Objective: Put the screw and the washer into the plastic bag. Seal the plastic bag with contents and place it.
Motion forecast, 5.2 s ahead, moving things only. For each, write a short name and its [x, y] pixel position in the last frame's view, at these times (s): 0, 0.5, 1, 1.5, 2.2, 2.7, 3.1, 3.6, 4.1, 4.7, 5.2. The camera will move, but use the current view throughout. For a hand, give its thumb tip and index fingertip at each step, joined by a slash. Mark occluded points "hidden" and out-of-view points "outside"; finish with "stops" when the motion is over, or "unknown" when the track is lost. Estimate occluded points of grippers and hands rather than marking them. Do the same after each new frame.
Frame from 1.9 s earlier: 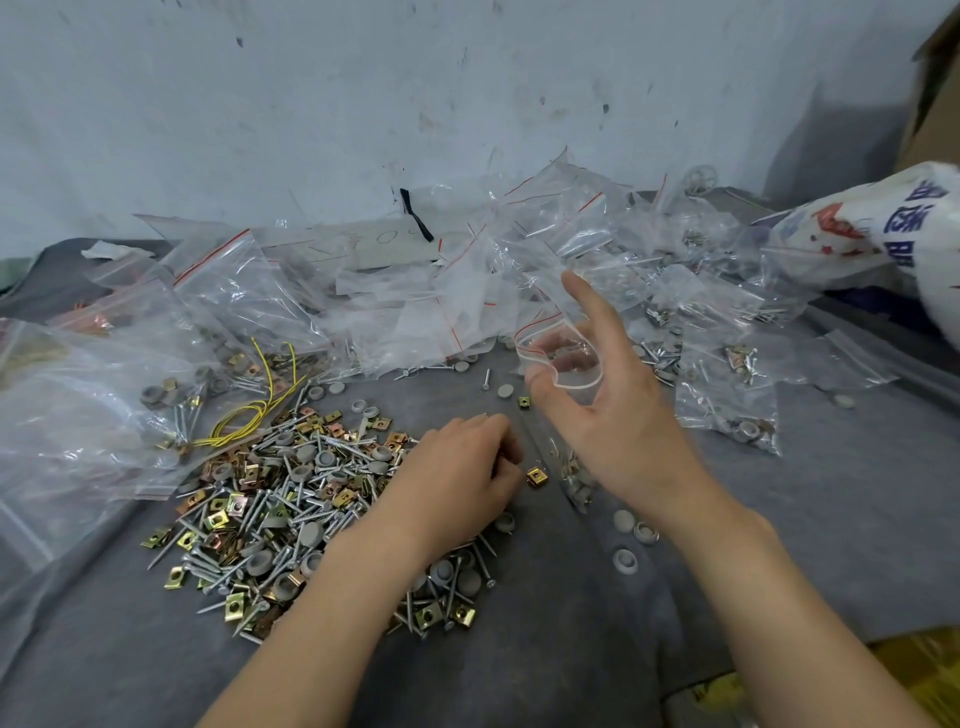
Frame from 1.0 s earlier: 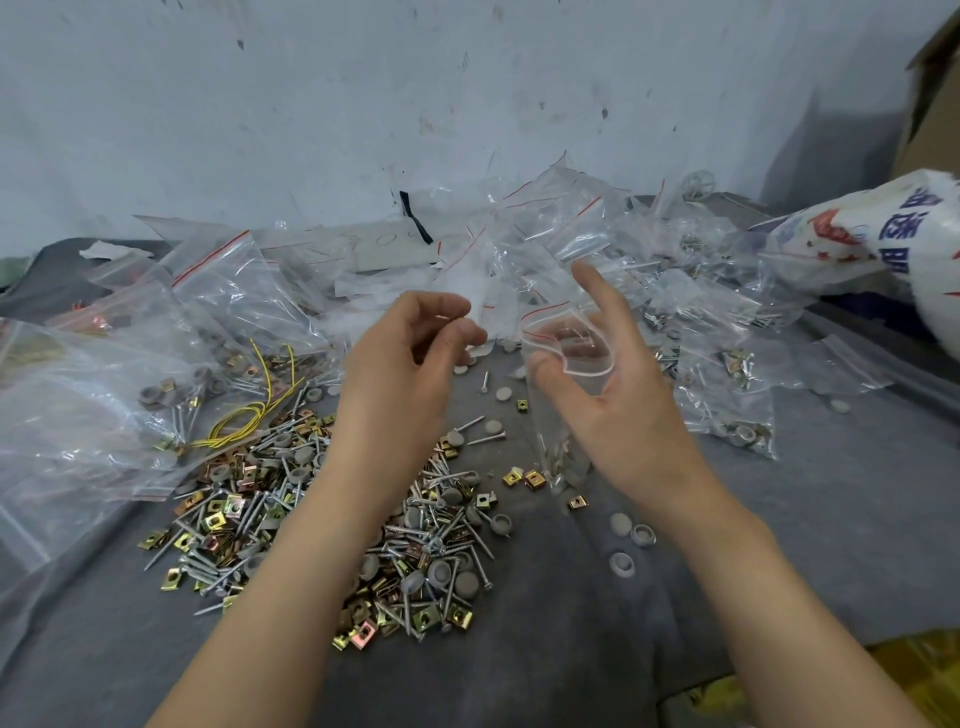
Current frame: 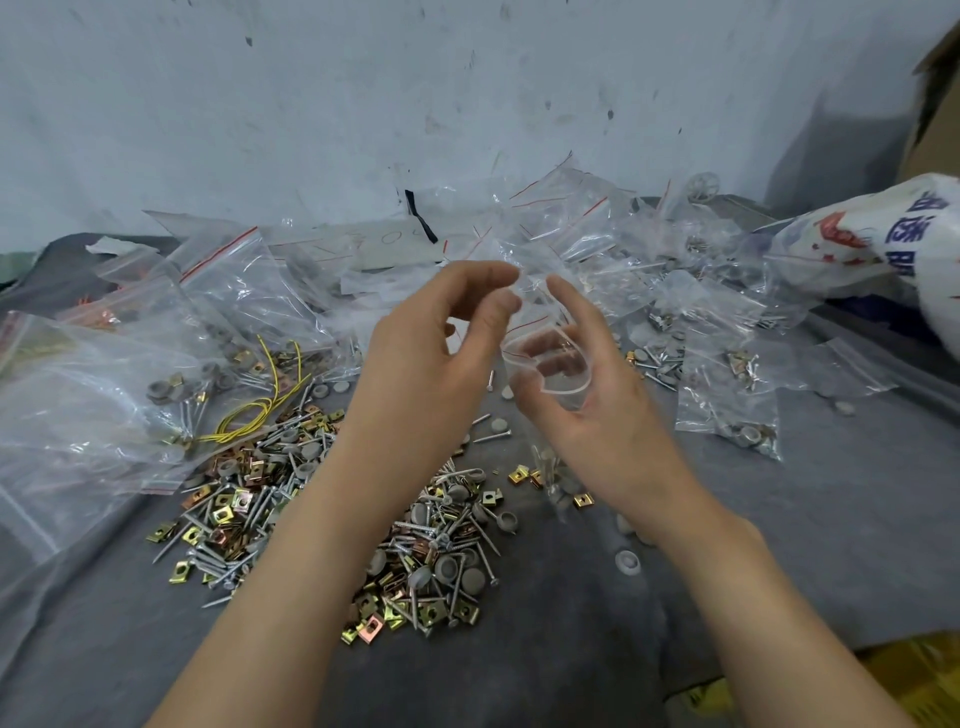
clear zip bag with red strip: [550, 408] [564, 400] [564, 400] [568, 403] [573, 399] [553, 406] [549, 397] [554, 394] [547, 381] [517, 400] [519, 396]
brass square clip washer: [519, 474] [519, 474] [523, 472] hidden hidden [512, 301] hidden hidden hidden hidden hidden
left hand: [510, 288]/[526, 271] [498, 477]/[502, 465] [530, 463]/[515, 450] [519, 459]/[516, 457] [497, 411]/[517, 398] [495, 295]/[521, 281] [463, 293]/[485, 271] [520, 385]/[524, 401] [483, 388]/[493, 402] [457, 338]/[465, 351] [457, 335]/[468, 349]
right hand: [515, 376]/[549, 276] [534, 368]/[569, 267] [536, 366]/[572, 267] [539, 366]/[573, 266] [542, 363]/[579, 266] [512, 371]/[551, 269] [509, 351]/[550, 256] [554, 298]/[549, 245] [576, 308]/[552, 322] [543, 328]/[522, 331] [545, 324]/[524, 327]

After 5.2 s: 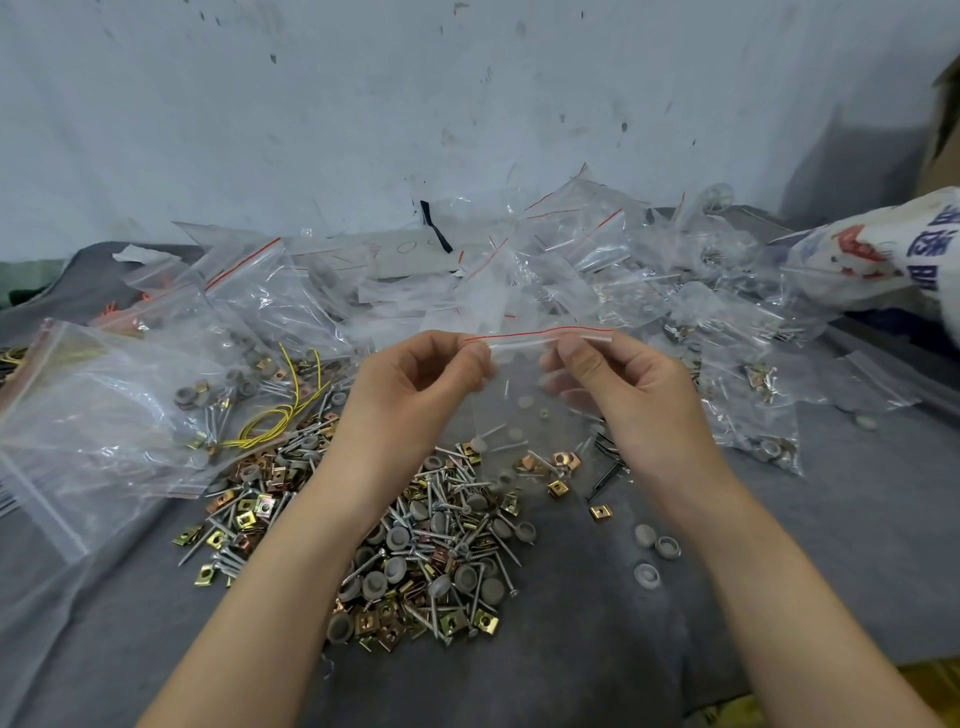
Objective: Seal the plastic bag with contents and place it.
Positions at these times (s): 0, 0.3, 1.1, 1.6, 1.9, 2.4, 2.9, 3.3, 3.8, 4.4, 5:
clear zip bag with red strip: [540, 408] [540, 411] [530, 427] [526, 424] [528, 426] [531, 428] [530, 428] [528, 428] [525, 424] [553, 396] [537, 376]
left hand: [480, 348]/[490, 361] [493, 355]/[499, 364] [523, 364]/[528, 366] [504, 361]/[507, 367] [512, 362]/[517, 367] [517, 367]/[522, 369] [514, 366]/[516, 370] [502, 363]/[504, 369] [496, 360]/[496, 369] [505, 339]/[507, 346] [499, 332]/[476, 352]
right hand: [568, 338]/[545, 340] [564, 344]/[542, 347] [531, 371]/[529, 365] [542, 367]/[542, 359] [534, 366]/[537, 365] [531, 369]/[534, 365] [528, 373]/[534, 369] [542, 372]/[545, 371] [564, 370]/[569, 367] [603, 320]/[596, 327] [575, 297]/[567, 306]

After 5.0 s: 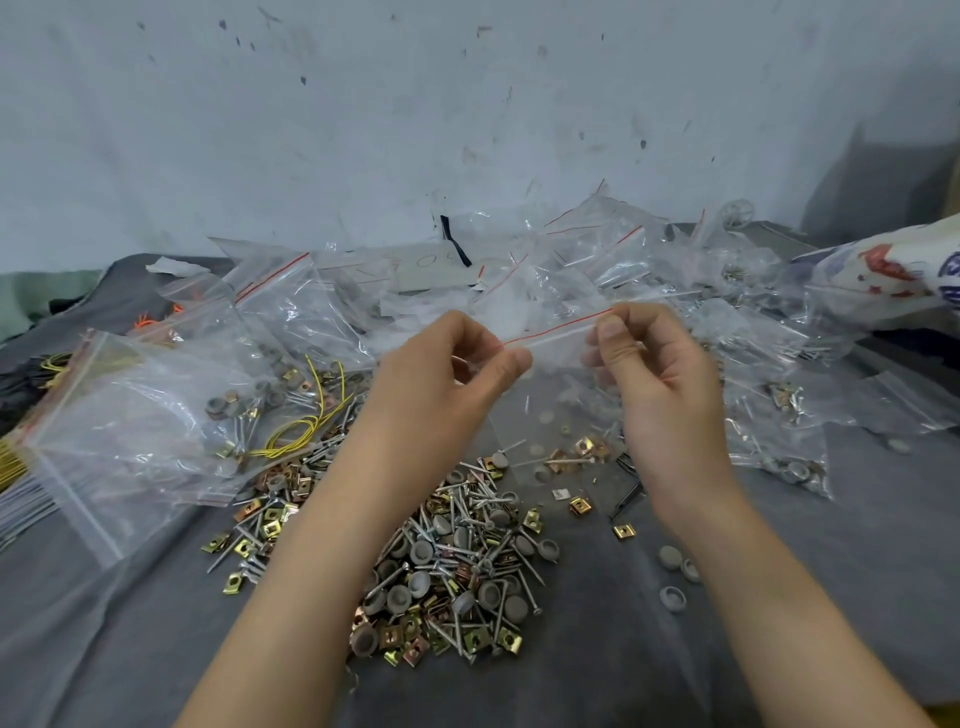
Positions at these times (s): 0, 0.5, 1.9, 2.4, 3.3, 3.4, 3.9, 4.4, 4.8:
clear zip bag with red strip: [561, 393] [337, 351] [197, 360] stops
clear zip bag: hidden hidden [433, 326] [484, 441] [553, 396] [537, 376] [515, 394] [503, 405] [496, 405]
left hand: [526, 350]/[502, 368] [264, 281]/[283, 297] [414, 302]/[445, 316] [447, 319]/[453, 368] [566, 419]/[568, 403] [517, 381]/[520, 378] [517, 382]/[512, 384] [473, 392]/[459, 396] [491, 417]/[510, 425]
right hand: [601, 316]/[594, 325] [555, 349]/[559, 316] [544, 383]/[539, 363] [507, 407]/[472, 429] [575, 372]/[598, 335] [571, 376]/[594, 318] [492, 427]/[504, 357] [542, 403]/[538, 357] [510, 423]/[518, 368]

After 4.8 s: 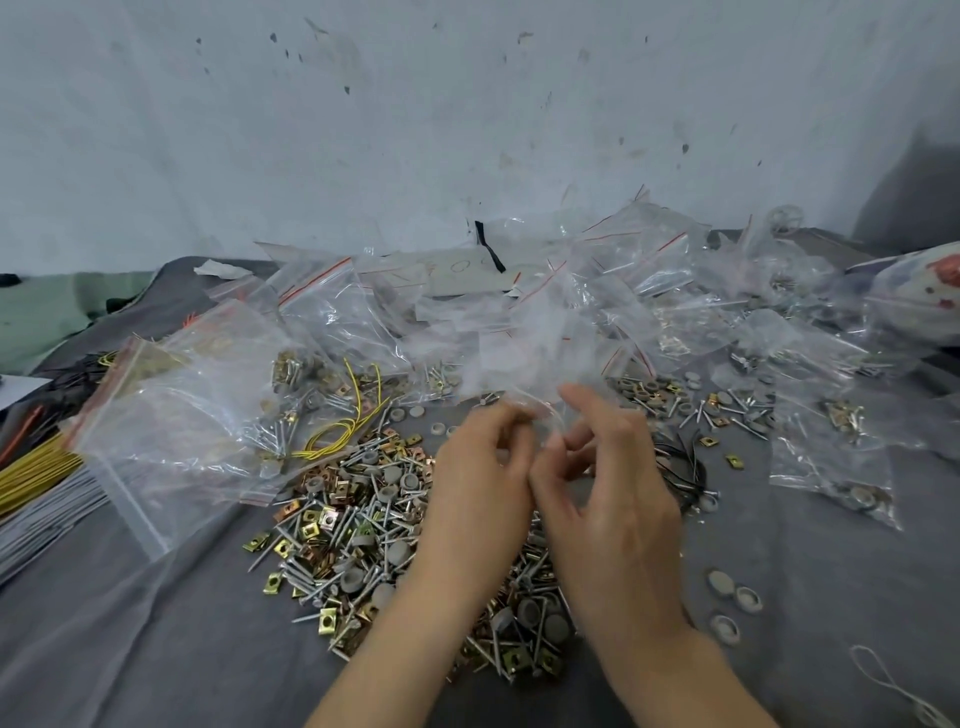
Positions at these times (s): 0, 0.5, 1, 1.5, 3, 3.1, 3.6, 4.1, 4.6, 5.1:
clear zip bag: [543, 417] [576, 425] [583, 424] [564, 434] [564, 477] [572, 475] [586, 469] [612, 435] [631, 410] [610, 421]
left hand: [536, 429]/[556, 438] [575, 417]/[575, 422] [566, 437]/[566, 425] [533, 434]/[542, 443] [575, 491]/[582, 452] [573, 468]/[583, 458] [569, 448]/[583, 454] [550, 425]/[561, 433] [548, 472]/[539, 450] [574, 525]/[566, 506]
right hand: [559, 437]/[570, 381] [652, 384]/[676, 331] [669, 383]/[643, 394] [651, 409]/[628, 426] [544, 516]/[547, 422] [548, 505]/[553, 423] [554, 486]/[562, 421] [592, 442]/[603, 387] [613, 422]/[638, 363] [587, 438]/[606, 378]

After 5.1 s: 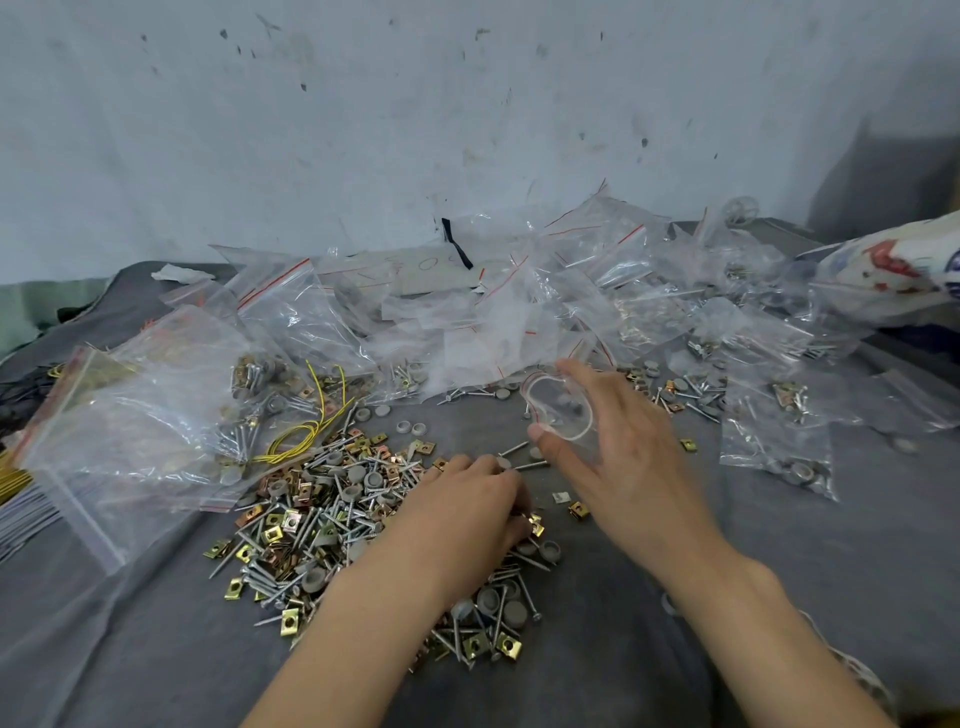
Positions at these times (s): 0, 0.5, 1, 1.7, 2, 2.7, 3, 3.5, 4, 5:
clear zip bag: [561, 411] [563, 409] [552, 408] [558, 410] [558, 423] [546, 457] [544, 455] [549, 452] [545, 456] [559, 459]
silver screw: hidden [488, 469] [469, 462] [475, 475] [473, 464] [470, 435] [482, 421] [478, 425] [480, 436] hidden
brass square clip washer: hidden [483, 463] [465, 458] hidden hidden [512, 436] [510, 437] hidden hidden [514, 447]
left hand: [532, 513]/[526, 495] [492, 464]/[494, 445] [464, 464]/[486, 444] [501, 475]/[515, 464] [501, 454]/[508, 438] [503, 430]/[507, 428] [500, 424]/[509, 417] [511, 416]/[516, 403] [510, 419]/[515, 424] [506, 451]/[516, 442]
right hand: [540, 429]/[558, 369] [542, 422]/[562, 363] [531, 421]/[550, 364] [538, 422]/[553, 363] [534, 432]/[540, 397] [510, 447]/[512, 453] [509, 450]/[526, 461] [517, 433]/[507, 442] [518, 437]/[503, 445] [518, 452]/[517, 442]

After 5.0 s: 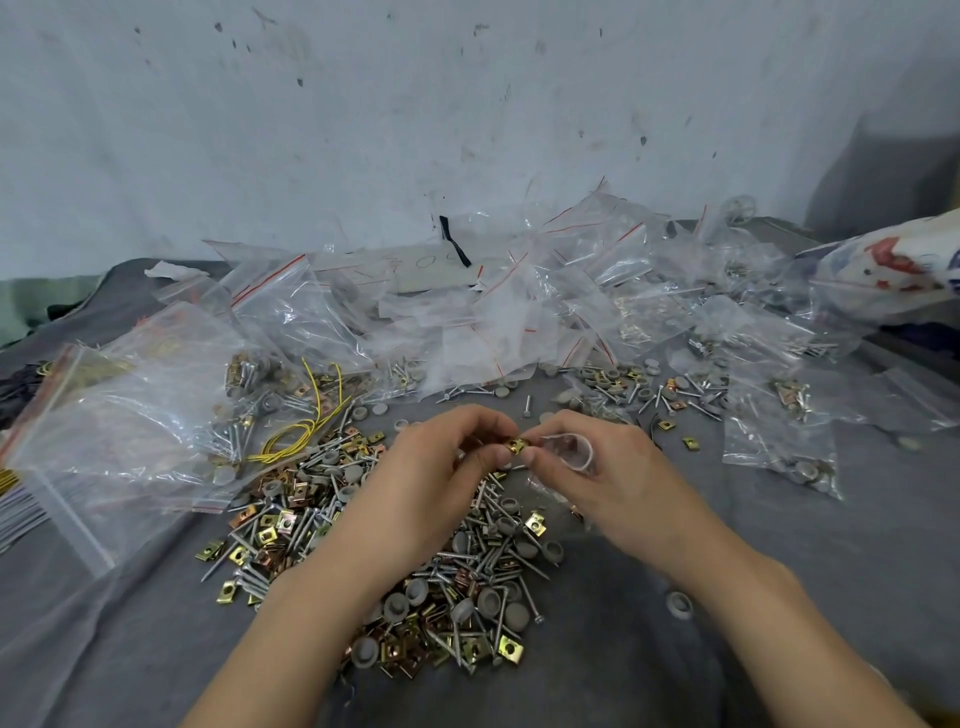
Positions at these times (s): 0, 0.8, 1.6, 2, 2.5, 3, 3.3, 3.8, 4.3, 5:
clear zip bag: [562, 458] [571, 461] [558, 479] [560, 468] [570, 460] [563, 462] [561, 455] [573, 441] stops
brass square clip washer: hidden hidden hidden hidden hidden [477, 404] [515, 416] hidden hidden hidden
left hand: [507, 449]/[519, 440] [513, 453]/[522, 443] [471, 465]/[476, 455] [482, 467]/[493, 459] [477, 460]/[497, 445] [474, 406]/[476, 375] [504, 412]/[511, 391] [500, 381]/[524, 369] [496, 461]/[485, 452] [501, 444]/[503, 434]
right hand: [520, 450]/[519, 440] [530, 460]/[533, 457] [541, 503]/[527, 418] [544, 496]/[537, 402] [551, 487]/[547, 396] [548, 486]/[544, 395] [540, 483]/[543, 386] [552, 459]/[561, 372] stops

